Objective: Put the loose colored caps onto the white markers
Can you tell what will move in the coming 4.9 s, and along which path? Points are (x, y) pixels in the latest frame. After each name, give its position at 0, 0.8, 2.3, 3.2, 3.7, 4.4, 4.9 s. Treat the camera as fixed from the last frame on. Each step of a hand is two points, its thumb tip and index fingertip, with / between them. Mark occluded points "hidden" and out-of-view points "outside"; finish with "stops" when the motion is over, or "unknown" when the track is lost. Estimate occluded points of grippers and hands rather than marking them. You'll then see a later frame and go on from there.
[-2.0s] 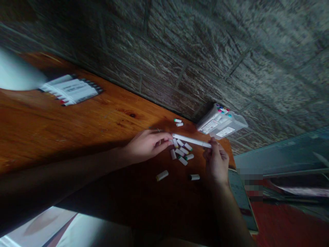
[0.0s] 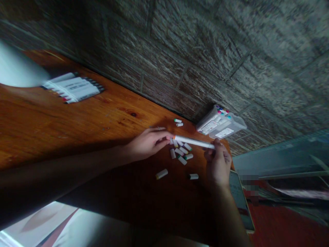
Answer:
white marker with orange ends: (194, 142) (188, 139) (196, 163) (190, 137) (188, 134) (184, 133) (190, 134)
left hand: (171, 141)/(174, 141) (173, 140)/(174, 137) (177, 155)/(179, 148) (172, 139)/(172, 132) (169, 125)/(172, 122) (167, 121)/(167, 121) (168, 122)/(167, 117)
right hand: (217, 140)/(213, 149) (211, 142)/(204, 143) (212, 181)/(215, 168) (204, 145)/(204, 141) (201, 141)/(198, 145) (198, 144)/(193, 143) (207, 142)/(204, 136)

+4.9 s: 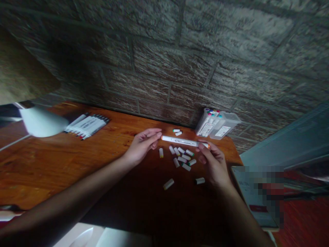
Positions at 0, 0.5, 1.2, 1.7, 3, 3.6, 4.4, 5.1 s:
white marker with orange ends: (184, 142) (203, 129) (213, 115) hidden hidden hidden hidden hidden
white marker with gray tips: hidden hidden hidden hidden (181, 159) (164, 147) (161, 143) (163, 146)
white cap with dark end: (200, 181) (200, 181) (200, 181) (200, 181) (200, 181) (200, 181) (200, 182) (188, 173)
left hand: (162, 136)/(162, 131) (158, 132)/(149, 147) (163, 142)/(153, 153) (154, 136)/(151, 141) (179, 163)/(181, 161) (168, 141)/(167, 145) (164, 136)/(163, 139) (168, 139)/(165, 142)
right hand: (200, 146)/(198, 141) (218, 139)/(216, 134) (224, 99)/(224, 102) (199, 146)/(196, 151) (186, 149)/(182, 149) (190, 149)/(188, 149) (202, 182)/(197, 178) (190, 179)/(188, 175)

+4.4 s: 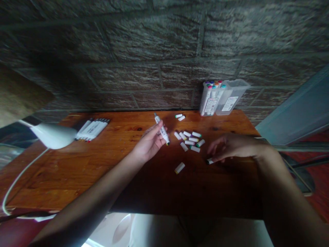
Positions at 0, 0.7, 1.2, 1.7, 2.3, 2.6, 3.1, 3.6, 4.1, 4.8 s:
white marker with gray tips: (162, 130) (165, 132) (170, 136) (180, 148) (173, 138) stops
white cap with dark end: (211, 161) (197, 154) (188, 144) (188, 146) (189, 140) (187, 138) (185, 137) (186, 139) (185, 140) (184, 143)
left hand: (163, 121)/(163, 126) (168, 124)/(167, 128) (173, 130)/(174, 133) (187, 154)/(189, 148) (179, 139)/(179, 134) (176, 134)/(175, 130) (174, 132)/(174, 130) (175, 133)/(175, 131) (176, 133)/(175, 132) (176, 133)/(176, 135)
right hand: (213, 160)/(208, 157) (200, 159)/(197, 156) (189, 151)/(186, 145) (187, 154)/(185, 149) (187, 146)/(187, 140) (187, 142)/(186, 135) (187, 142)/(185, 136) (186, 143)/(185, 137) (185, 144)/(184, 139) (185, 143)/(183, 142)

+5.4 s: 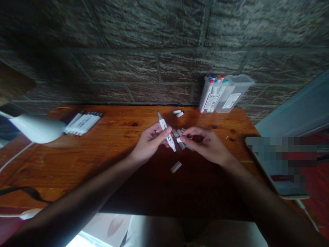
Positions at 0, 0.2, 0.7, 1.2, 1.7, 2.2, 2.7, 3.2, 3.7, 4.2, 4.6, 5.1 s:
white marker with gray tips: (167, 132) (167, 130) (164, 131) (164, 128) (164, 131) (163, 130) (163, 129) (168, 140) (166, 134) (168, 138) (166, 134) (165, 134)
white cap with dark end: (181, 139) (182, 135) (184, 132) (185, 128) (185, 129) (187, 129) (186, 131) (190, 127) (192, 125) (189, 124) (190, 123) (188, 127)
left hand: (172, 130)/(172, 132) (172, 130)/(171, 131) (172, 129)/(170, 129) (171, 128)/(169, 130) (170, 128)/(170, 131) (169, 127)/(171, 130) (162, 119)/(168, 122) (174, 136)/(180, 133) (170, 134)/(179, 132) (173, 138)/(176, 133) (170, 133)/(172, 129) (169, 132)/(171, 128)
right hand: (183, 140)/(182, 138) (183, 137)/(183, 135) (186, 132)/(186, 130) (188, 129)/(189, 128) (188, 130)/(188, 128) (190, 129)/(190, 127) (188, 130)/(188, 128) (192, 125)/(194, 125) (194, 125)/(195, 124) (190, 130)/(189, 123) (190, 129)/(191, 122) (187, 132)/(188, 125)

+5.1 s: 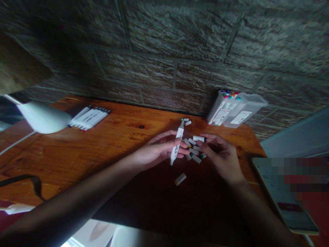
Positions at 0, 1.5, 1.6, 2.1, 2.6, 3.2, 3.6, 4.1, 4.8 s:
white marker with gray tips: (177, 143) (181, 149) (181, 149) (182, 151) (184, 156) (186, 162) (182, 152) (180, 148) (180, 149)
white cap with dark end: (199, 139) (197, 144) (196, 146) (195, 149) (194, 153) (200, 155) (194, 152) (198, 146) (199, 145)
left hand: (182, 142)/(183, 136) (185, 149)/(190, 146) (185, 149)/(190, 146) (187, 151)/(190, 148) (189, 156)/(192, 152) (192, 164)/(194, 161) (188, 150)/(190, 148) (187, 147)/(188, 146) (186, 147)/(187, 146)
right hand: (199, 143)/(200, 136) (195, 148)/(193, 142) (193, 151)/(191, 145) (192, 154)/(189, 149) (190, 158)/(186, 153) (191, 158)/(189, 157) (187, 157)/(185, 151) (192, 151)/(191, 146) (193, 149)/(191, 145)

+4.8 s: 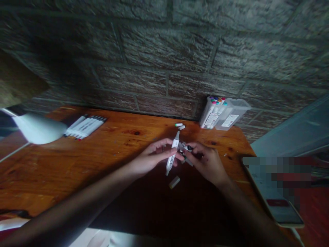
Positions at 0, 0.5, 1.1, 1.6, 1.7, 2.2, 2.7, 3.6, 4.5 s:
white marker with gray tips: (173, 153) (173, 153) (175, 161) (168, 148) (165, 146) (161, 150) (170, 158) stops
white cap with dark end: (188, 148) (189, 144) (192, 142) (198, 140) (203, 140) (197, 142) (190, 145) stops
white cap with green end: (179, 124) (179, 124) (179, 124) (179, 124) (179, 124) (179, 124) (179, 124) (179, 127) (181, 131)
left hand: (178, 150)/(180, 149) (179, 151)/(181, 150) (182, 163)/(184, 159) (175, 146)/(176, 147) (171, 144)/(171, 146) (168, 148)/(163, 148) (175, 151)/(172, 151) (173, 148)/(169, 151) (169, 141)/(168, 143)
right hand: (186, 152)/(185, 148) (189, 149)/(188, 145) (197, 142)/(193, 140) (203, 138)/(201, 137) (205, 139)/(204, 138) (202, 143)/(200, 142) (197, 138)/(196, 133) (183, 132)/(177, 129) (184, 136)/(182, 135)

